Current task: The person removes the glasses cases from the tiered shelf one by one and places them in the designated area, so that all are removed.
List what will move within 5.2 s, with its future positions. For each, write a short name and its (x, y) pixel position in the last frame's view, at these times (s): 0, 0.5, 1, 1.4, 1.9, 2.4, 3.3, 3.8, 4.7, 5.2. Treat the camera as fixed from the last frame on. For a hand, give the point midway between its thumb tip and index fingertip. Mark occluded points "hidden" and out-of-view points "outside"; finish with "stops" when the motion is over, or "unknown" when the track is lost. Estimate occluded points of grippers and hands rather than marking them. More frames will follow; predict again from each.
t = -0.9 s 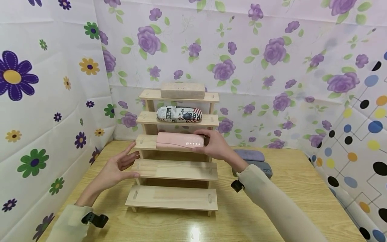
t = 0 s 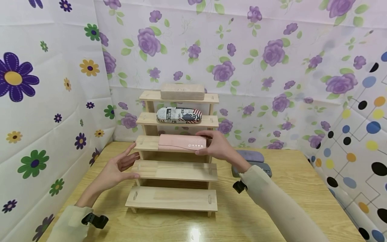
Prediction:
pink glasses case: (183, 143) (183, 143) (184, 141) (184, 141) (184, 141) (187, 144) (209, 151) (224, 157) (255, 172) (260, 181)
right hand: (193, 143) (194, 142) (195, 140) (196, 140) (196, 141) (199, 142) (221, 149) (235, 156) (266, 170) (270, 178)

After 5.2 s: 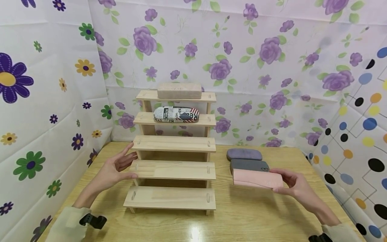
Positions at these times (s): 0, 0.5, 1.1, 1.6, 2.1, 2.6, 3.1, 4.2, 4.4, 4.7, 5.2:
pink glasses case: (258, 179) (255, 184) (256, 183) (256, 185) (256, 186) (256, 186) (257, 186) (257, 184) (256, 185) (256, 185) (251, 186)
right hand: (268, 176) (264, 181) (263, 180) (262, 182) (262, 183) (263, 183) (265, 182) (264, 181) (263, 181) (264, 180) (266, 178)

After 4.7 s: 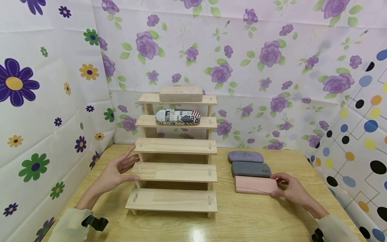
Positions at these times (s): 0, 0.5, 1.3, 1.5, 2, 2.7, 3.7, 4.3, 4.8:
pink glasses case: (256, 186) (247, 186) stops
right hand: (265, 183) (268, 181) (258, 170) (255, 166) (239, 151) (209, 128) (188, 116) stops

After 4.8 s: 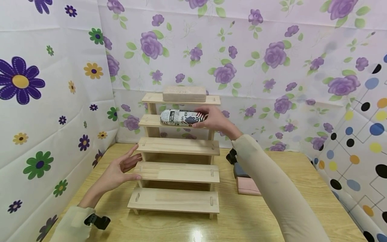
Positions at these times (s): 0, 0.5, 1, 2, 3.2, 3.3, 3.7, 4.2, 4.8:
newspaper-print glasses case: (183, 118) (184, 118) (185, 117) (187, 119) (199, 135) (200, 138) (207, 145) (221, 155) (240, 166)
right hand: (191, 119) (191, 118) (192, 116) (196, 118) (209, 134) (210, 136) (217, 143) (230, 153) (250, 164)

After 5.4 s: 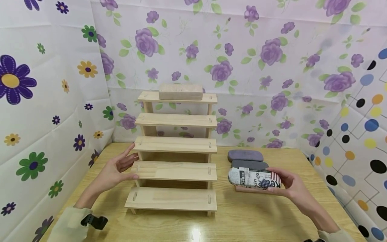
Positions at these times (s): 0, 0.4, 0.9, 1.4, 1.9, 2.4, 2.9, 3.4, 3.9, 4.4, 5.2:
newspaper-print glasses case: (254, 179) (261, 192) (261, 199) (259, 200) stops
right hand: (263, 176) (269, 188) (268, 194) (265, 195) (265, 198) (265, 199) (266, 199) (266, 198) (262, 183) (245, 163) (210, 111)

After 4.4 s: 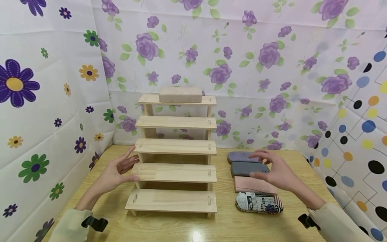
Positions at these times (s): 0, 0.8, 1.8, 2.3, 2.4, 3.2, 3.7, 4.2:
beige rectangular glasses case: (180, 95) (180, 95) (180, 95) (183, 95) (183, 96) (188, 97) (189, 97) (192, 100)
right hand: (244, 164) (209, 113) (193, 93) (195, 94) (194, 94) (196, 97) (197, 95) (201, 98)

